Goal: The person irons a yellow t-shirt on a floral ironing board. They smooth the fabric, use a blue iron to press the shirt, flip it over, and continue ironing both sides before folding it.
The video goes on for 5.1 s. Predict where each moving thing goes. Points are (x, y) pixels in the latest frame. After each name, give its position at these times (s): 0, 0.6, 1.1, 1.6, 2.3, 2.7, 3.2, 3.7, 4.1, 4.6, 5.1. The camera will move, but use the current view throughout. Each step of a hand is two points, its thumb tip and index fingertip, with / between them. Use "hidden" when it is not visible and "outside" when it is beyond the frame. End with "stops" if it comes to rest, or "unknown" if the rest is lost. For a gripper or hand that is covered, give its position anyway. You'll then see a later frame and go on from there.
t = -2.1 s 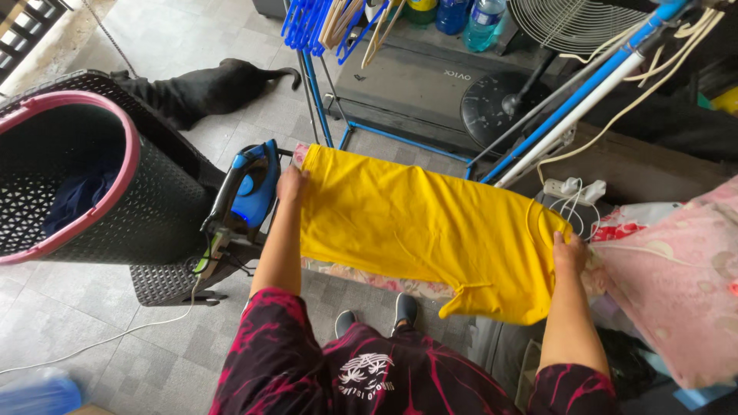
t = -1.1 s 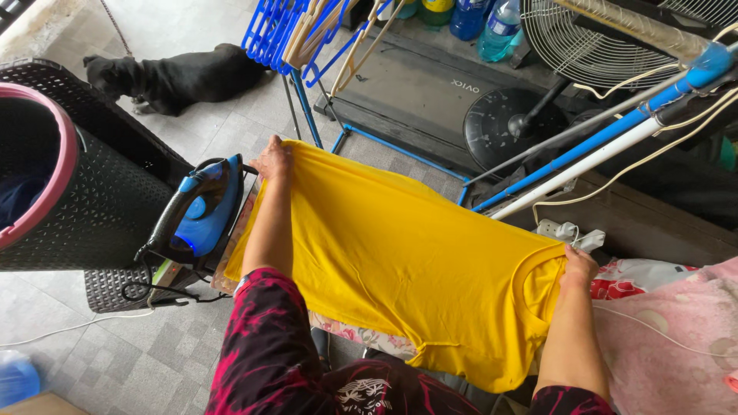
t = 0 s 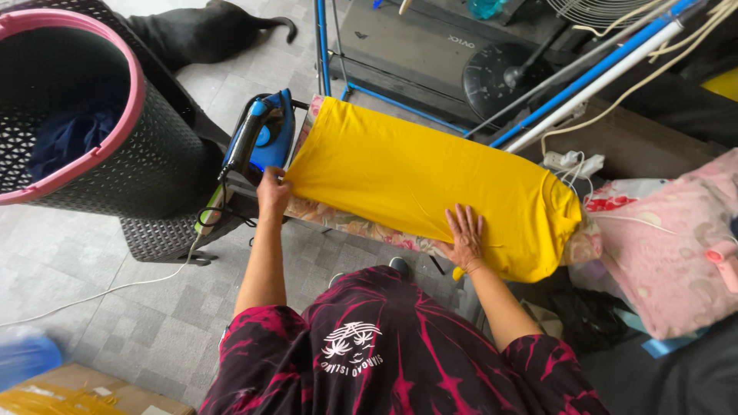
yellow t-shirt: (429, 184) (422, 195) (423, 180) (443, 165) (455, 185) stops
blue clothes iron: (263, 138) (263, 138) (263, 138) (263, 138) (273, 131) (311, 142) (344, 136) (329, 133) (314, 156) (319, 149) (359, 192)
left hand: (287, 183)/(281, 175) (295, 184)/(287, 176) (346, 166)/(332, 146) (372, 141)/(356, 109) (269, 119)/(254, 126) (310, 133)/(298, 140) (347, 121)/(329, 129) (332, 112)/(312, 117) (313, 145)/(297, 154) (323, 130)/(308, 138) (359, 184)/(350, 168)
right hand: (434, 242)/(448, 210) (473, 261)/(474, 227) (441, 210)/(452, 188) (411, 183)/(426, 163) (408, 182)/(425, 162) (410, 181)/(427, 161) (408, 182)/(424, 161) (408, 180)/(424, 160) (406, 179)/(423, 159) (408, 183)/(423, 163) (477, 212)/(494, 194)

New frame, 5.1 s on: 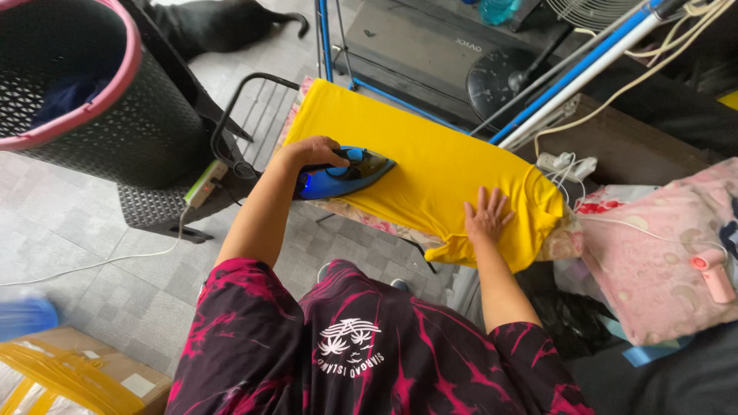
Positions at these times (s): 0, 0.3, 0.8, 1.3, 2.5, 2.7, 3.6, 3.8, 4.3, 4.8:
yellow t-shirt: (427, 167) (427, 167) (427, 167) (427, 167) (449, 174) (457, 180) (453, 172) (452, 157) (429, 159) (422, 163)
blue clothes iron: (343, 174) (362, 199) (343, 181) (415, 219) (455, 220) (434, 222) (507, 220) (478, 198) (497, 210) (495, 219)
left hand: (345, 167)/(338, 151) (368, 199)/(364, 186) (349, 178)/(342, 162) (427, 223)/(419, 206) (479, 223)/(463, 210) (459, 217)/(446, 204) (546, 222)/(531, 210) (514, 201)/(503, 190) (529, 213)/(517, 200) (523, 226)/(513, 212)
right hand: (465, 201)/(483, 184) (475, 212)/(494, 196) (477, 210)/(496, 193) (480, 215)/(500, 198) (464, 249)/(470, 251) (535, 239)/(553, 234) (572, 213)/(580, 217) (569, 212)/(576, 217) (508, 260)/(510, 268) (512, 265)/(509, 271)

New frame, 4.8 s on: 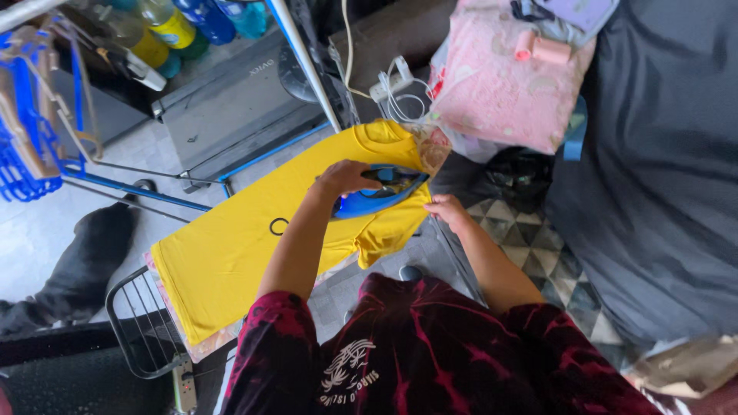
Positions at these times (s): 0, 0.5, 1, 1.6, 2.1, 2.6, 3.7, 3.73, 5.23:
yellow t-shirt: (286, 219) (298, 227) (298, 227) (298, 227) (298, 227) (298, 227) (298, 227) (298, 227) (219, 135)
blue clothes iron: (375, 191) (291, 210) (295, 205) (195, 282) (274, 284) (283, 253) (137, 331) (139, 329) (152, 335)
left hand: (377, 188)/(366, 183) (286, 199)/(276, 204) (293, 185)/(282, 196) (181, 268)/(184, 278) (277, 286)/(268, 270) (285, 253)/(277, 242) (123, 319)/(130, 333) (124, 318)/(133, 332) (122, 172)/(111, 169)
right hand: (420, 205)/(425, 210) (370, 176)/(370, 152) (372, 183)/(376, 159) (366, 183)/(370, 158) (368, 183)/(372, 158) (367, 181)/(372, 155) (309, 255)/(293, 232) (314, 244)/(301, 220) (261, 45)/(239, 42)

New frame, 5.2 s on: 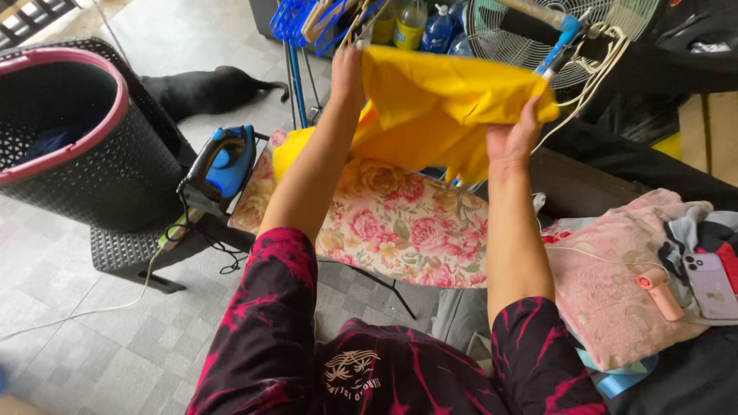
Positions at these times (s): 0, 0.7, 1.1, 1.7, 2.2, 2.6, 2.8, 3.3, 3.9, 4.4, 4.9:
yellow t-shirt: (432, 110) (399, 206) (406, 204) (440, 130) (378, 199) (384, 194) (380, 185) (379, 191) (378, 180) (381, 182) (379, 192)
blue clothes iron: (223, 168) (223, 168) (223, 168) (223, 168) (223, 168) (223, 168) (223, 168) (223, 168) (247, 148) (278, 165) (317, 193)
left hand: (364, 61)/(363, 53) (313, 182)/(301, 180) (338, 175)/(336, 172) (370, 57)/(376, 64) (303, 167)/(298, 157) (319, 147)/(311, 143) (300, 168)/(290, 159) (298, 194)/(291, 191) (245, 145)/(223, 140) (275, 151)/(264, 155) (318, 186)/(303, 194)
right hand: (537, 101)/(524, 84) (408, 239)/(399, 233) (419, 233)/(406, 226) (501, 126)/(484, 113) (384, 238)/(371, 241) (379, 250)/(371, 264) (378, 225)/(377, 231) (333, 151)/(337, 147) (320, 190)/(320, 176) (367, 192)/(363, 176) (337, 143)/(337, 139)

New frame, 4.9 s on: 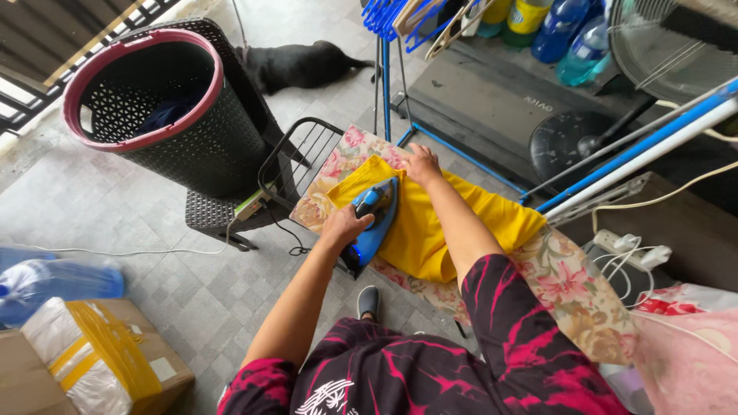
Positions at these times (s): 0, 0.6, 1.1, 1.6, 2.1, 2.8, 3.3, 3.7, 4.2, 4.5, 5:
blue clothes iron: (369, 224) (371, 221) (383, 196) (380, 197) (377, 184) (370, 184) (362, 236) (374, 210) (372, 207) (372, 196) (310, 162)
left hand: (370, 220)/(355, 223) (374, 217)/(357, 216) (389, 184)/(370, 182) (385, 185)/(366, 182) (378, 173)/(359, 169) (377, 164)/(363, 175) (367, 227)/(351, 232) (377, 202)/(361, 202) (372, 198)/(353, 195) (371, 186)/(354, 181) (311, 154)/(295, 152)
right hand: (399, 166)/(400, 162) (399, 165)/(403, 164) (416, 154)/(417, 145) (411, 207)/(418, 189) (400, 210)/(409, 192) (407, 205)/(412, 188) (398, 220)/(405, 199) (398, 219)/(406, 198) (401, 216)/(409, 195) (405, 217)/(411, 196) (391, 248)/(406, 220)

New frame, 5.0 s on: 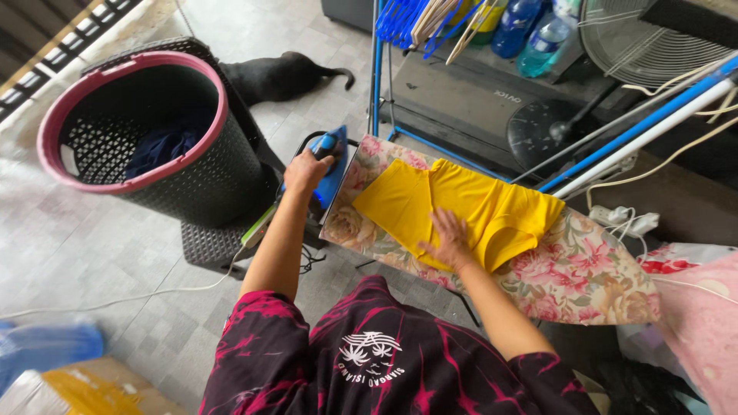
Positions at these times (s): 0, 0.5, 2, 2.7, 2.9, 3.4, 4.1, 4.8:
yellow t-shirt: (455, 211) (476, 212) (462, 331) (427, 245) (432, 249) (447, 231) stops
left hand: (333, 160)/(313, 161) (361, 182)/(361, 164) (368, 315)/(370, 300) (346, 287)/(342, 290) (337, 297)/(328, 291) (412, 186)/(402, 183) (441, 157)/(438, 150) (332, 161)/(311, 148)
right hand: (421, 243)/(431, 213) (448, 230)/(445, 223) (588, 308)/(580, 304) (495, 216)/(500, 214) (498, 215)/(498, 218) (496, 207)/(503, 211) stops

